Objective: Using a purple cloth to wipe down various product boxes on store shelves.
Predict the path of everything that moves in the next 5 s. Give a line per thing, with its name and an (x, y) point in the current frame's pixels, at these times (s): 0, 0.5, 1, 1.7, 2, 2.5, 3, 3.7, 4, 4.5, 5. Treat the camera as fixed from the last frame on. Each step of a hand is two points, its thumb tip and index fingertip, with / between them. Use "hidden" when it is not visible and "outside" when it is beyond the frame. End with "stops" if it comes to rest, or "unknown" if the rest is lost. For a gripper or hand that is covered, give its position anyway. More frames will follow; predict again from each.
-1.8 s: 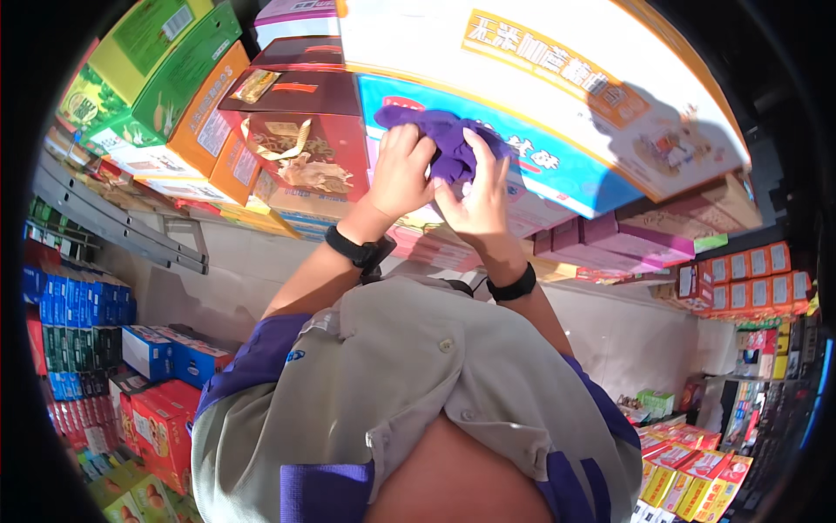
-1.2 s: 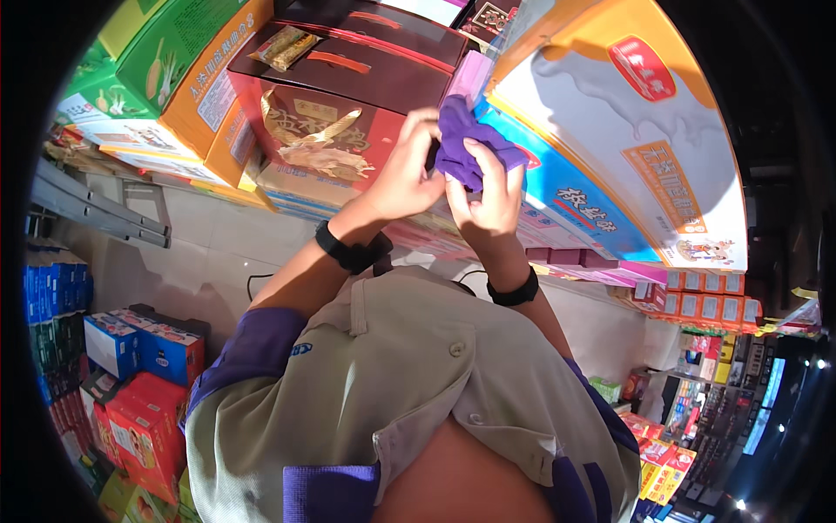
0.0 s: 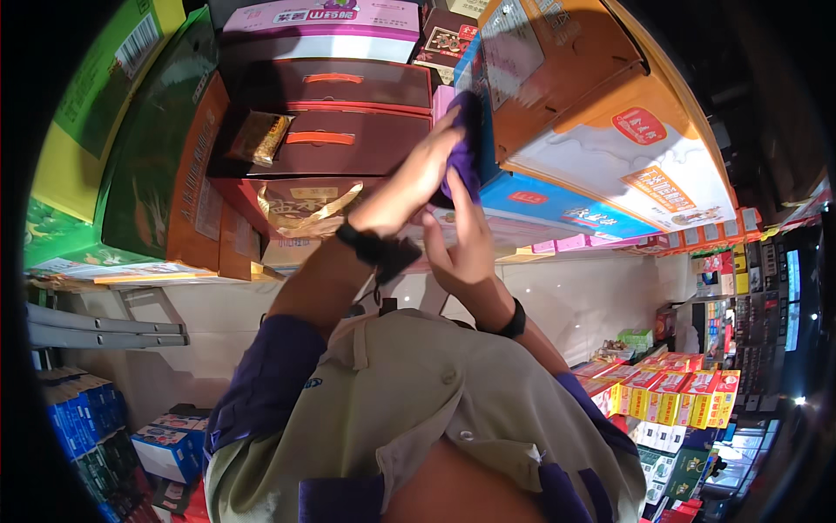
purple cloth: (461, 150) (503, 190) (521, 204) (597, 231) (627, 218) (631, 224) (618, 230) (624, 216) (612, 199) (592, 231) (560, 228)
left hand: (454, 131)/(459, 111) (470, 217)/(484, 173) (476, 212)/(509, 195) (573, 244)/(594, 235) (610, 231)/(629, 227) (612, 236)/(639, 231) (601, 247)/(625, 238) (615, 243)/(636, 233) (622, 235)/(635, 225) (579, 249)/(579, 239) (554, 245)/(558, 230)
right hand: (431, 218)/(452, 171) (515, 224)/(562, 195) (525, 230)/(550, 199) (586, 246)/(617, 229) (620, 231)/(646, 216) (632, 232)/(639, 206) (614, 241)/(626, 214) (622, 207)/(622, 185) (603, 164)/(602, 145) (597, 247)/(611, 226) (564, 236)/(570, 204)

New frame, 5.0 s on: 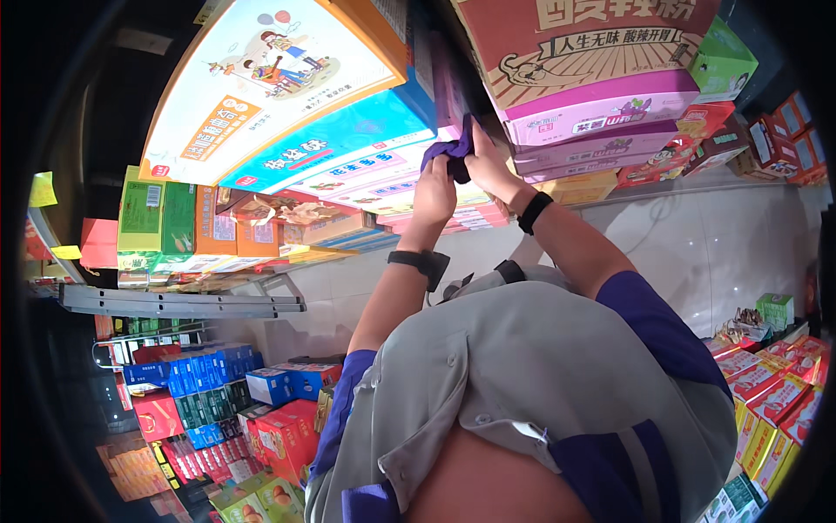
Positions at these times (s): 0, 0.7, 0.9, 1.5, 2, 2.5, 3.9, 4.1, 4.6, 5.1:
purple cloth: (452, 149) (458, 142) (454, 152) (423, 146) (366, 156) (322, 176) (346, 185) (379, 177) (361, 181) (413, 172)
left hand: (448, 173)/(447, 154) (462, 164)/(455, 148) (460, 175)/(449, 159) (422, 152)/(399, 150) (379, 158)/(346, 157) (339, 170)/(306, 179) (363, 183)/(341, 186) (390, 170)/(373, 177) (369, 180)/(352, 180) (419, 174)/(405, 171)
right hand: (469, 157)/(468, 114) (468, 115)/(462, 97) (471, 149)/(476, 132) (445, 159)/(432, 135) (411, 169)/(385, 148) (357, 173)/(339, 169) (357, 189)/(346, 184) (392, 182)/(379, 176) (375, 188)/(363, 181) (421, 180)/(411, 170)

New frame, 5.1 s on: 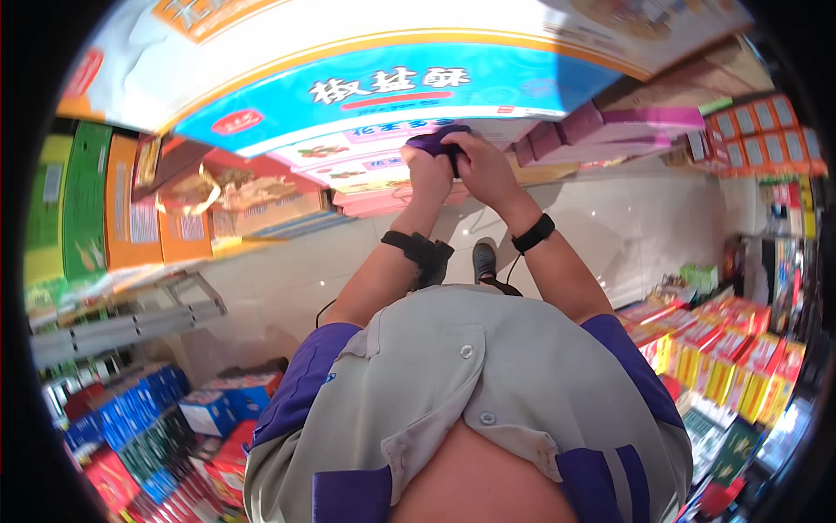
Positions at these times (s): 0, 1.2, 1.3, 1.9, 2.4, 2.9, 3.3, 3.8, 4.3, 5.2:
purple cloth: (439, 143) (671, 60) (663, 63) (670, 66) (646, 70) (670, 58) (688, 66) (686, 77) (729, 57) (743, 75)
left hand: (439, 146)/(415, 140) (632, 73)/(648, 32) (627, 74)/(644, 34) (647, 87)/(654, 45) (636, 90)/(636, 54) (651, 90)/(671, 56) (661, 89)/(696, 66) (674, 100)/(695, 78) (703, 71)/(729, 50) (724, 86)/(751, 81)
right hand: (459, 154)/(447, 140) (676, 77)/(701, 72) (669, 76)/(692, 70) (679, 81)/(704, 69) (654, 83)/(673, 65) (678, 82)/(697, 64) (684, 87)/(712, 74) (683, 98)/(697, 83) (726, 78)/(748, 73) (736, 89)/(754, 82)

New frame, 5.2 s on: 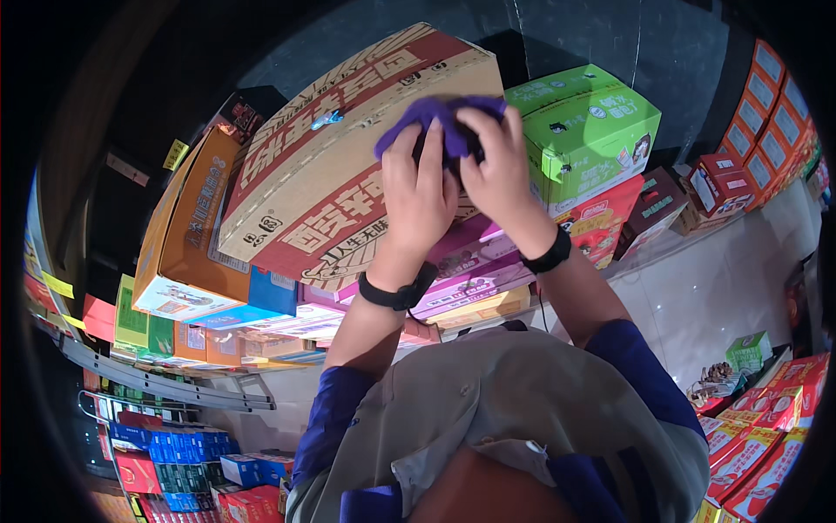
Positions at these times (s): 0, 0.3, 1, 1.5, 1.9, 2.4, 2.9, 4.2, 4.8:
purple cloth: (441, 123) (469, 94) (490, 167) (481, 201) (432, 228) (359, 243) (408, 226) (409, 266) (508, 220)
left hand: (439, 169)/(436, 122) (482, 137)/(488, 98) (485, 198)/(493, 172) (470, 230)/(479, 207) (427, 257)/(428, 233) (370, 270)/(353, 246) (409, 255)/(405, 231) (414, 292)/(399, 268) (529, 250)/(521, 220)
right hand: (467, 147)/(460, 111) (504, 125)/(510, 83) (508, 186)/(512, 155) (497, 218)/(491, 192) (455, 241)/(444, 218) (387, 247)/(371, 232) (435, 234)/(425, 215) (432, 280)/(413, 255) (541, 230)/(527, 203)

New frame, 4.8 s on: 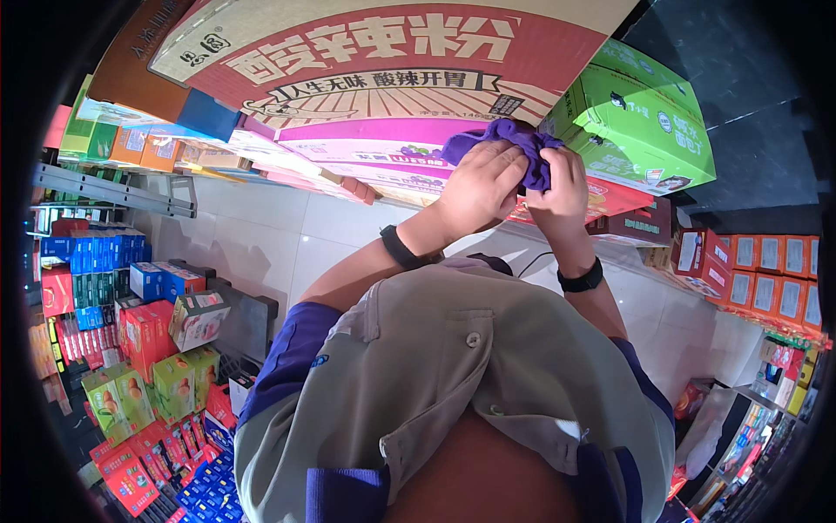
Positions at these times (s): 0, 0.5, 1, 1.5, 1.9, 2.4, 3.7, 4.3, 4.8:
purple cloth: (509, 146) (449, 145) (363, 142) (360, 162) (309, 143) (309, 132) (373, 153) (428, 166) (488, 169)
left hand: (510, 189)/(523, 157) (429, 162)/(430, 149) (377, 177)/(354, 149) (365, 168)/(348, 162) (313, 148)/(305, 138) (295, 136)/(304, 116) (367, 157)/(365, 160) (409, 155)/(409, 159) (479, 177)/(460, 173)
right hand: (535, 178)/(541, 145) (479, 166)/(465, 131) (377, 155)/(355, 139) (380, 179)/(353, 171) (334, 170)/(304, 158) (331, 173)/(306, 153) (383, 171)/(370, 156) (448, 176)/(454, 162) (506, 178)/(521, 165)

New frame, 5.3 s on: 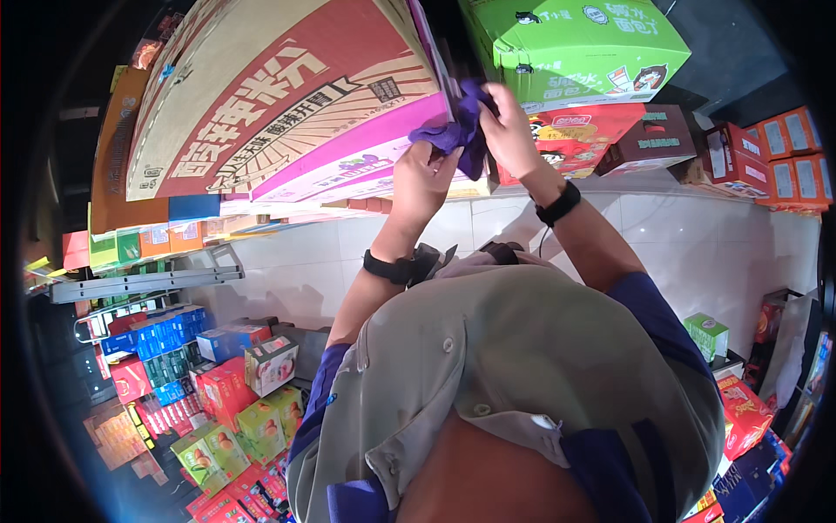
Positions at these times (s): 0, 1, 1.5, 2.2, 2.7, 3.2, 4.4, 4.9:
purple cloth: (462, 128) (446, 81) (465, 147) (438, 162) (408, 178) (355, 192) (427, 181) (469, 163)
left hand: (458, 154)/(442, 157) (470, 115)/(452, 111) (476, 171)/(462, 165) (419, 173)/(416, 175) (379, 188)/(381, 195) (345, 198)/(358, 192) (404, 187)/(413, 184) (455, 188)/(464, 181)
right hand: (477, 105)/(482, 87) (435, 56)/(422, 34) (460, 128)/(447, 104) (455, 158)/(470, 132) (422, 182)/(431, 161) (363, 204)/(358, 195) (442, 186)/(444, 178) (486, 169)/(479, 147)

